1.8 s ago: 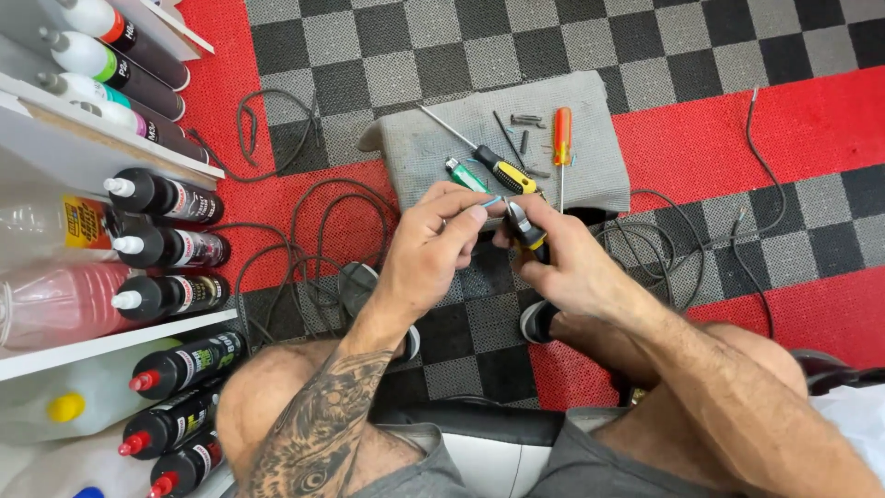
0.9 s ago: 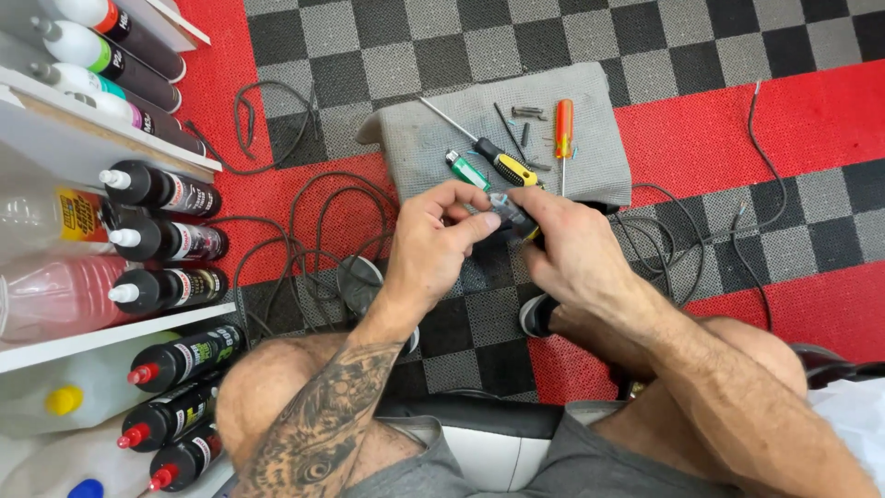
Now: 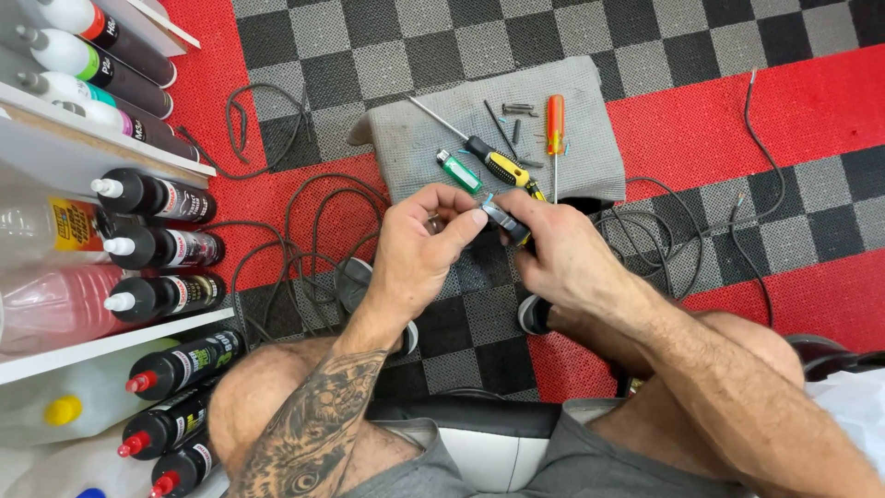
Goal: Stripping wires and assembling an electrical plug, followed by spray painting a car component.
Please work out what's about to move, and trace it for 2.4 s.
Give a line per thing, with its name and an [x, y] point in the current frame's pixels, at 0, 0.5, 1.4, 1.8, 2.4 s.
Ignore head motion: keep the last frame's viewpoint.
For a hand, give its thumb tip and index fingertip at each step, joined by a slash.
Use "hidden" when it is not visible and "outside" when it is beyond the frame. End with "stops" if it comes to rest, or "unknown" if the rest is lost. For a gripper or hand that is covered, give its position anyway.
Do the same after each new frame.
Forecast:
yellow-handled cutting pliers: [509, 225] [497, 215] [494, 201] [487, 201] [494, 188]
black electrical cable: [477, 208] [453, 203] [463, 191] [452, 191] [439, 192]
left hand: [481, 215]/[474, 208] [484, 204]/[451, 210] [460, 195]/[465, 211] [465, 205]/[460, 210] [475, 191]/[441, 204]
right hand: [520, 251]/[492, 217] [491, 244]/[479, 221] [502, 226]/[460, 174] [495, 223]/[471, 201] [492, 233]/[468, 197]

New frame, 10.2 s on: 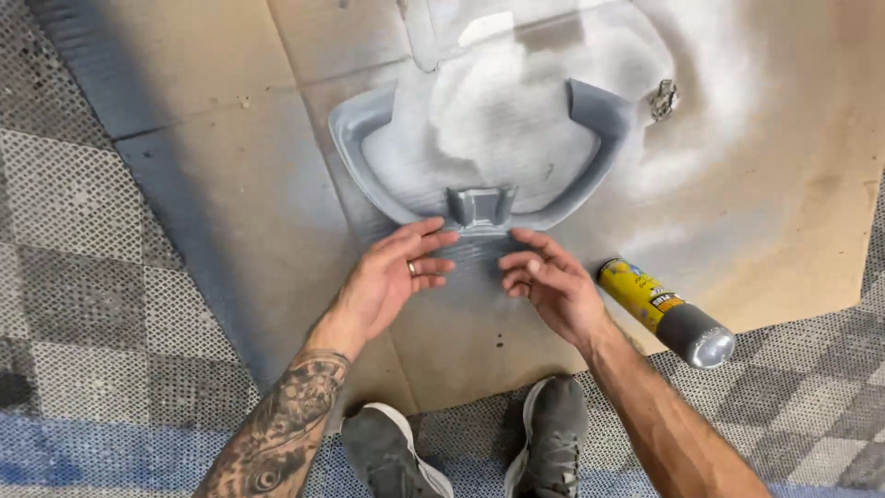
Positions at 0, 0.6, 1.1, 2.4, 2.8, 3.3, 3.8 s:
gray steering wheel trim: [481, 212] [481, 212] [479, 212] [491, 231] stops
yellow spray paint can: [653, 304] [653, 304] [653, 304] [653, 304] [504, 401] [582, 402] [641, 376]
gray spray can cap: [697, 338] [697, 338] [697, 338] [697, 338] [486, 380] [278, 337] [272, 351]
left hand: [413, 238]/[440, 224] [359, 234]/[368, 229] [316, 129]/[312, 104] [443, 316]/[427, 258] [520, 390]/[505, 371] [306, 339]/[274, 312] [411, 238]/[385, 220]
right hand: [532, 264]/[514, 234] [524, 312]/[521, 283] [593, 174]/[609, 160] [619, 342]/[682, 296] [489, 422]/[493, 388] [602, 377]/[577, 307] [640, 358]/[664, 283]

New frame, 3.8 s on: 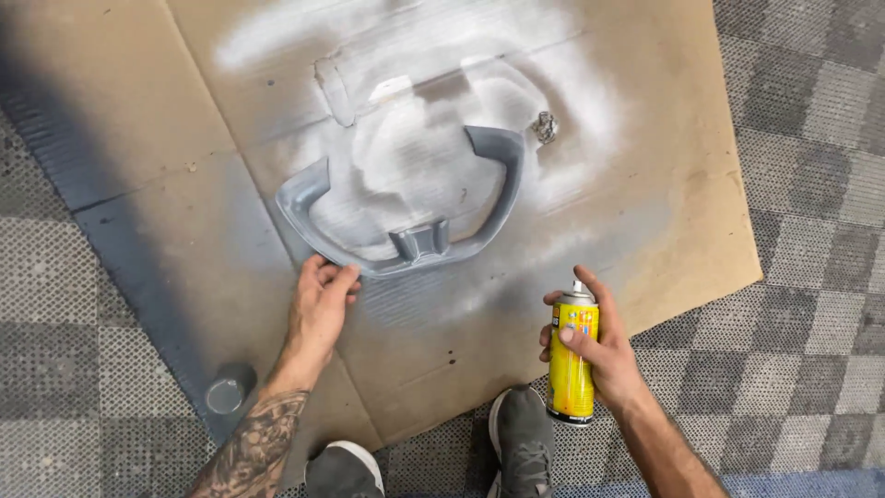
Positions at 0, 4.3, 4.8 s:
gray steering wheel trim: [422, 246] [470, 225] [470, 225]
yellow spray paint can: [574, 357] [681, 325] [685, 299]
left hand: [356, 268]/[334, 258] [161, 322]/[158, 277] unknown
right hand: [564, 336]/[577, 271] [627, 310]/[631, 236] [639, 286]/[663, 222]

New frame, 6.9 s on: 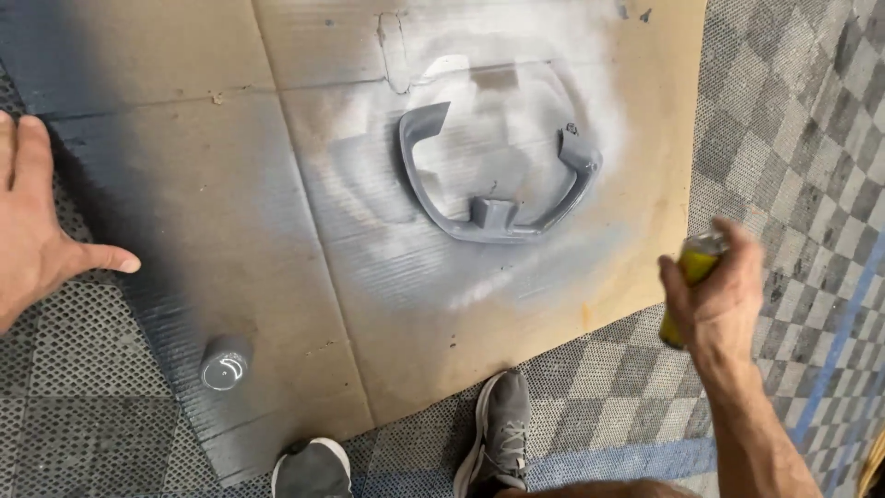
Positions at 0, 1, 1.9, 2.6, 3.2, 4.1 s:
yellow spray paint can: [690, 288] [657, 279] [576, 171] [616, 177] [591, 319] [492, 401]
gray spray can cap: [225, 364] [225, 364] [225, 364] [225, 364] [225, 364] [311, 363]
right hand: [657, 269]/[711, 228] [638, 309]/[626, 245] [549, 181]/[569, 122] [575, 178]/[615, 113] [556, 319]/[559, 256] [470, 431]/[466, 341]

